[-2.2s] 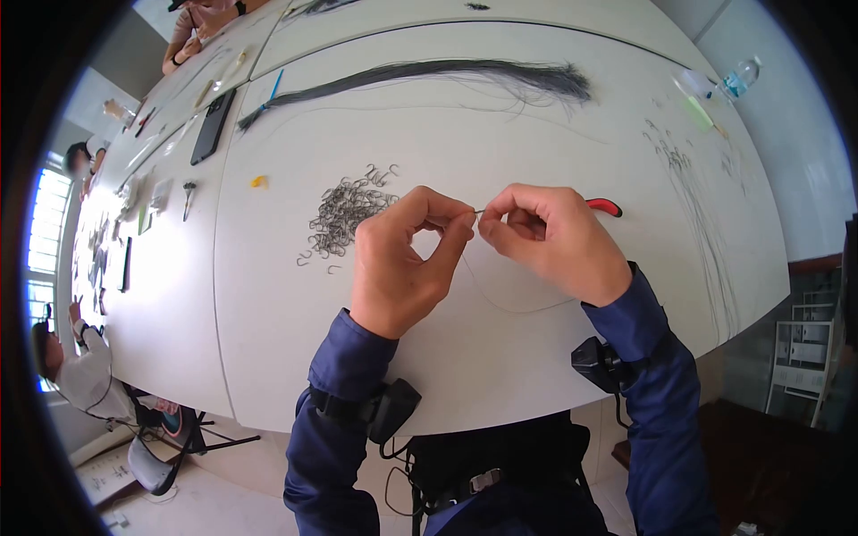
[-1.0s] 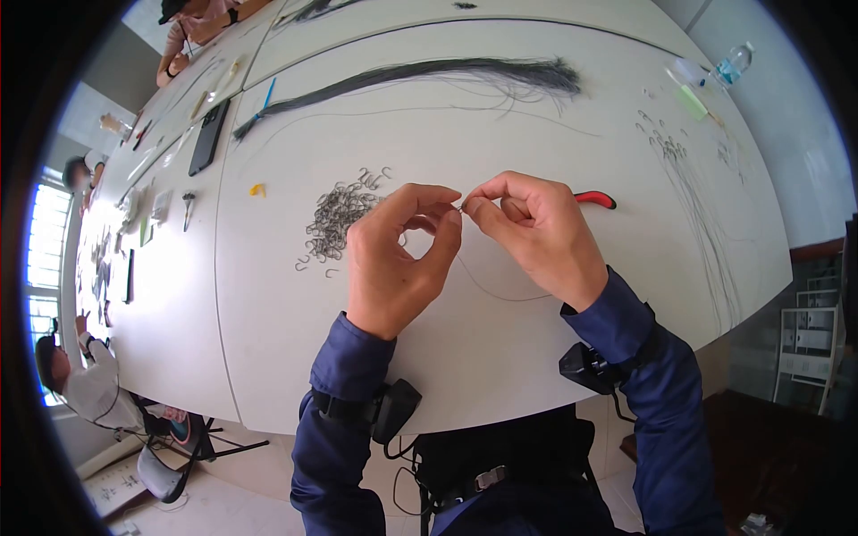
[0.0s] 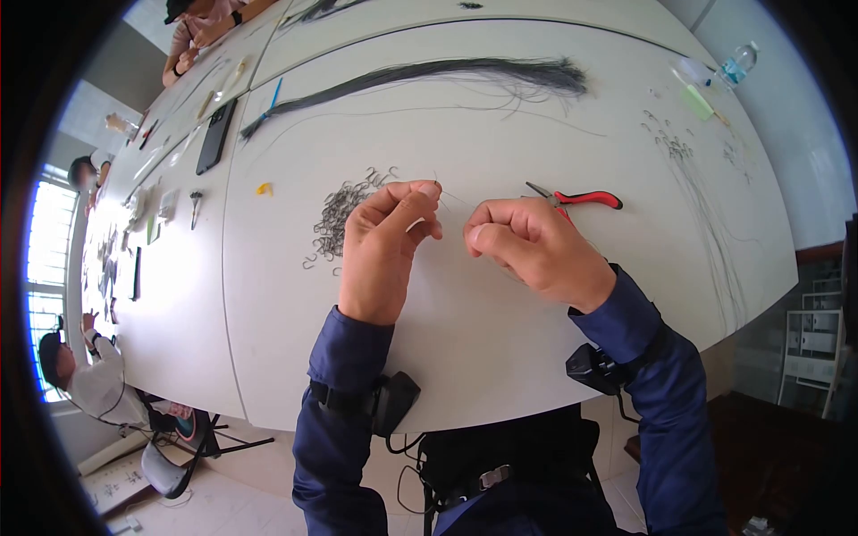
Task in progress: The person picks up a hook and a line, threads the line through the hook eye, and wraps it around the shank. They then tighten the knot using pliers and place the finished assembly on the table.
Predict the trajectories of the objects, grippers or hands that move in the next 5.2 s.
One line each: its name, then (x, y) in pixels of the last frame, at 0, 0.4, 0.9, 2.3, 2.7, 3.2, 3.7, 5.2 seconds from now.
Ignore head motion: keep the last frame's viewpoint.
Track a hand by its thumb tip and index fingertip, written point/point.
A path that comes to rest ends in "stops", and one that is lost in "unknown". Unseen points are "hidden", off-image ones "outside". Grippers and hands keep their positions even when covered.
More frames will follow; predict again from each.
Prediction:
red and black pliers: (568, 201) (568, 201) (568, 201) (514, 223) (495, 231) (573, 187) (748, 193) (500, 180)
small metal fishing hook: (437, 185) (428, 185) (461, 197) hidden hidden hidden hidden hidden
thin fishing line strand: (456, 200) (462, 195) (501, 287) (482, 292) (476, 290) (486, 170) (590, 156) (643, 214)
left hand: (422, 192)/(436, 194) (414, 189)/(429, 193) (454, 200)/(456, 201) (439, 197)/(439, 200) (441, 197)/(441, 200) (431, 197)/(436, 202) (437, 200)/(439, 205) (472, 212)/(471, 207)
right hand: (472, 236)/(479, 264) (488, 214)/(494, 232) (476, 202)/(482, 193) (509, 231)/(518, 215) (487, 240)/(502, 234) (568, 190)/(569, 200) (760, 172)/(743, 185) (481, 196)/(489, 212)

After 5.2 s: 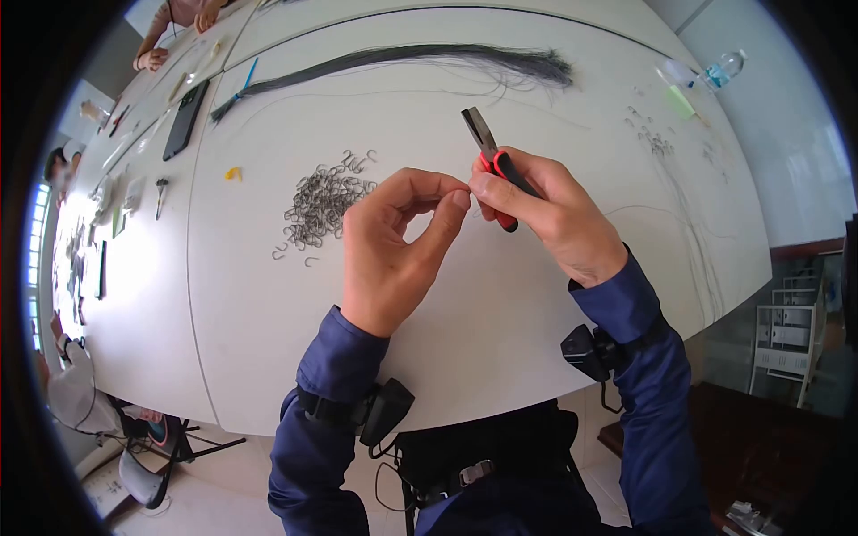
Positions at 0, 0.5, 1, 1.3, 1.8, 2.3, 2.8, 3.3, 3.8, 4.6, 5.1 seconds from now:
red and black pliers: (495, 165) (494, 171) (490, 173) (495, 169) (512, 158) (486, 220) (488, 225) (488, 223) (493, 221) (494, 179) (489, 178)
small metal fishing hook: hidden (470, 190) (469, 192) (469, 193) (457, 185) (439, 172) (435, 172) (435, 171) (437, 165) (465, 186) (465, 179)
thin fishing line strand: (641, 206) (637, 206) (633, 204) (633, 205) (633, 205) (623, 204) stops
left hand: (462, 198)/(459, 193) (460, 199)/(460, 189) (460, 197)/(457, 194) (459, 194)/(460, 192) (450, 188)/(449, 188) (430, 176)/(429, 174) (428, 173)/(427, 175) (425, 169)/(426, 177) (419, 166)/(433, 163) (449, 175)/(459, 172) (445, 181)/(464, 186)
right hand: (474, 181)/(479, 199) (478, 186)/(479, 203) (475, 190)/(479, 206) (479, 188)/(482, 205) (497, 171)/(496, 185) (481, 202)/(483, 256) (475, 207)/(485, 265) (475, 208)/(487, 265) (483, 205)/(491, 260) (475, 199)/(475, 211) (475, 192)/(477, 192)

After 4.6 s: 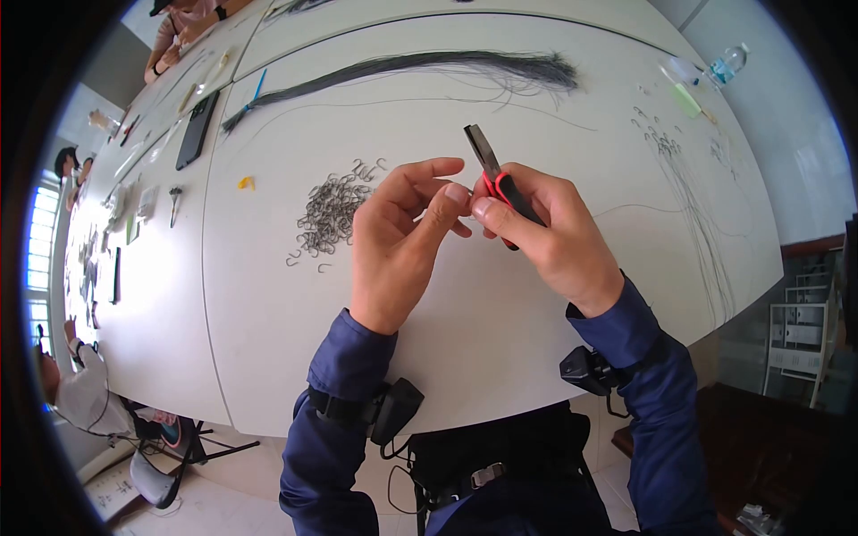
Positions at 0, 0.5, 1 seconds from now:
small metal fishing hook: (471, 193) (471, 186) (444, 173)
left hand: (454, 183)/(465, 179) (452, 188)/(471, 192) (441, 181)/(445, 187)
right hand: (481, 205)/(481, 217) (481, 199)/(484, 198) (488, 203)/(513, 206)

